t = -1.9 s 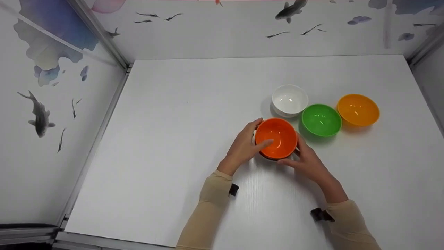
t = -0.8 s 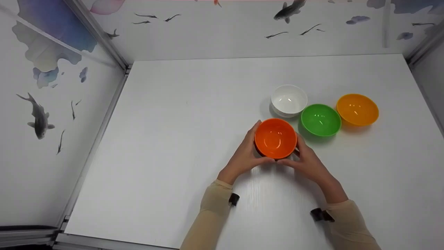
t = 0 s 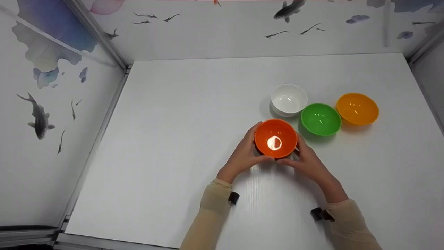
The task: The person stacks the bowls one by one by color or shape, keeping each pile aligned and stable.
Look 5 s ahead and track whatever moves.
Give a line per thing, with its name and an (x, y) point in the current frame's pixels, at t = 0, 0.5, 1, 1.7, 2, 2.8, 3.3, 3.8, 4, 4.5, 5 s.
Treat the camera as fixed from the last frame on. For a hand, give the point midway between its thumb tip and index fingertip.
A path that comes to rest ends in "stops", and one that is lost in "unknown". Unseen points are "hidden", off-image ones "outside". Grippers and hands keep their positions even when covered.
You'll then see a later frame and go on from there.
right hand: (285, 145) (285, 145) (284, 145) (285, 145) (288, 145) (293, 145) (300, 141) (309, 137) (312, 136) (321, 134) (335, 130)

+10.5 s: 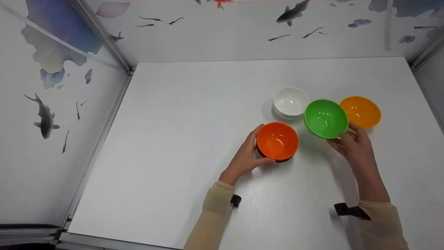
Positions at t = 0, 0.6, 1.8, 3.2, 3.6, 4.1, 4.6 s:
green plastic bowl: (326, 119) (324, 117) (309, 118) (287, 124) (285, 125) (280, 126) (280, 128)
left hand: (273, 142) (273, 142) (273, 142) (277, 137) (276, 135) (272, 133) (271, 134)
right hand: (340, 126) (340, 125) (326, 124) (306, 127) (304, 127) (297, 133) (296, 135)

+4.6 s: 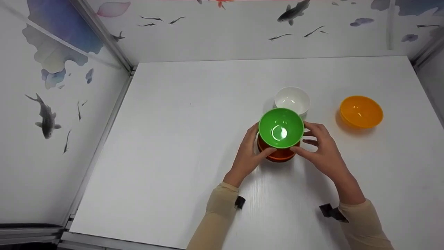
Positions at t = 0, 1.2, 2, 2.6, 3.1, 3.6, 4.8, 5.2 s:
green plastic bowl: (281, 128) (280, 132) (280, 134) (280, 137) stops
right hand: (296, 135) (297, 139) (296, 141) (296, 144) stops

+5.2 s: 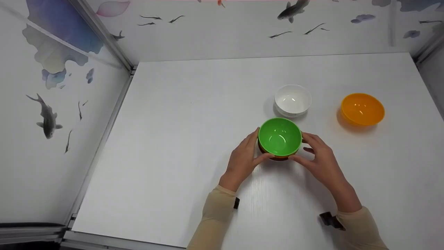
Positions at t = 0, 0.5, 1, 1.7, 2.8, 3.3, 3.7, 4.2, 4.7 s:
right hand: (296, 145) (295, 145) (296, 145) (304, 143) (324, 138) (331, 137) (339, 135) (355, 125) (366, 120)

